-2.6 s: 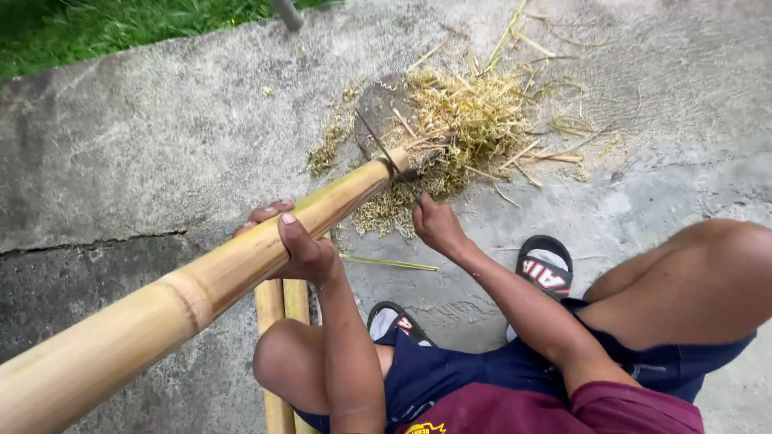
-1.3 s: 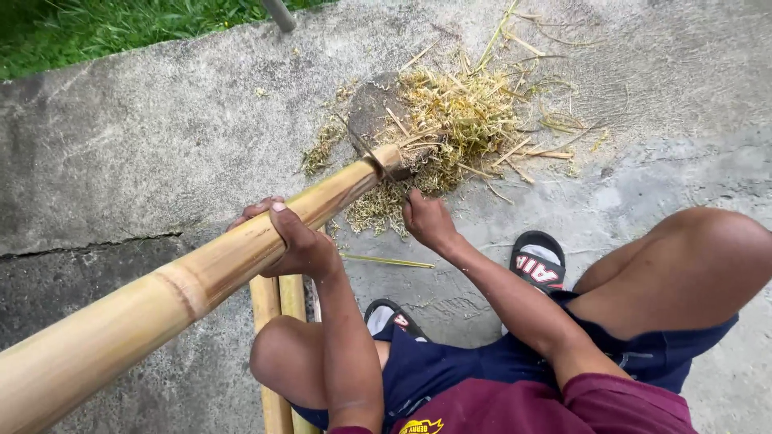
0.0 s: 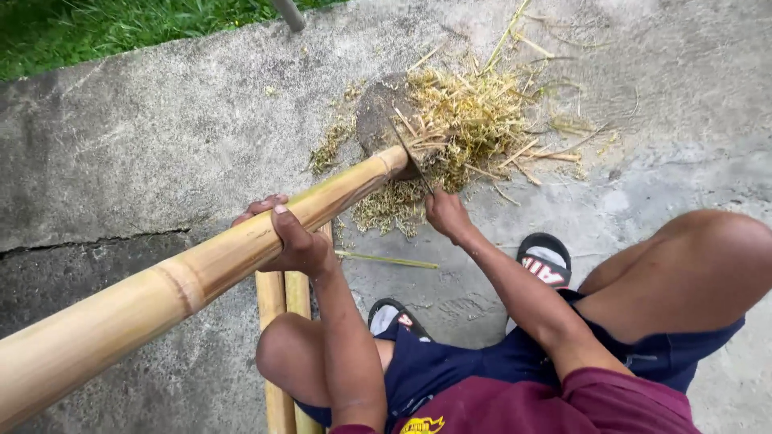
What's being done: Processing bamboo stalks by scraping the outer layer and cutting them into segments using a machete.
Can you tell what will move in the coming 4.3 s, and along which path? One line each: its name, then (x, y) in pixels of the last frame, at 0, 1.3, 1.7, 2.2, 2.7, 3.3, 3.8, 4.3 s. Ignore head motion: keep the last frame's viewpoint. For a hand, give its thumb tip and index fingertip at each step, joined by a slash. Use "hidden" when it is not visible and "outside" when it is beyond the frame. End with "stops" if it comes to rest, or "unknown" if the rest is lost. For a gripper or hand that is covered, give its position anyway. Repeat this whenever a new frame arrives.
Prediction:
machete: (411, 156) (371, 152) (406, 148) (382, 161) (381, 162) (376, 143) (376, 141) (400, 143)
left hand: (278, 214)/(242, 216) (287, 213)/(244, 212) (285, 220)/(250, 214) (286, 223)/(252, 214) (282, 224)/(248, 216) (285, 224)/(251, 216) stops
right hand: (430, 198)/(428, 203) (409, 194)/(414, 204) (423, 188)/(423, 206) (417, 194)/(418, 209) (412, 194)/(416, 207) (411, 188)/(416, 202) (408, 186)/(412, 202) (421, 183)/(426, 207)

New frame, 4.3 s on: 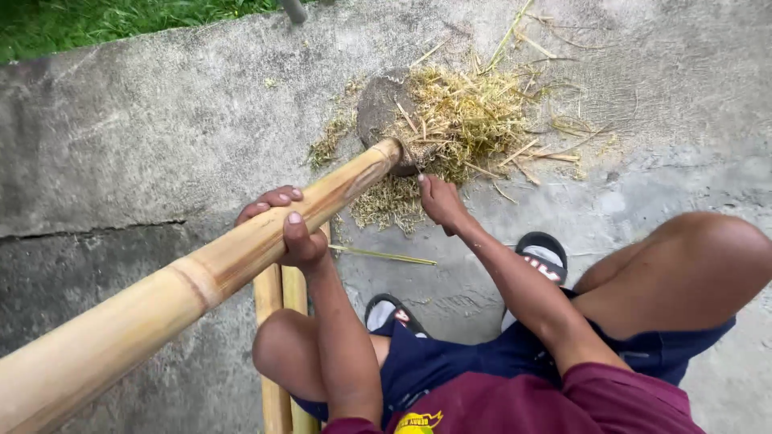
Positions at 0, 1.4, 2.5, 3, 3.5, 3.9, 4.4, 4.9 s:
machete: (403, 147) (415, 165) (405, 161) (413, 167) (394, 168) (398, 168) (393, 163) (390, 165)
left hand: (294, 227)/(256, 220) (291, 234)/(258, 223) (294, 229)/(262, 219) (275, 217)/(241, 215) (265, 219)/(238, 222) (262, 221)/(239, 220) (264, 221)/(235, 216) (271, 217)/(241, 210)
right hand: (423, 187)/(427, 211) (431, 186)/(431, 203) (431, 190)/(434, 205) (432, 193)/(436, 208) (422, 210)/(425, 212) (425, 210)/(430, 210) (425, 207)/(430, 207) (427, 198)/(433, 197)

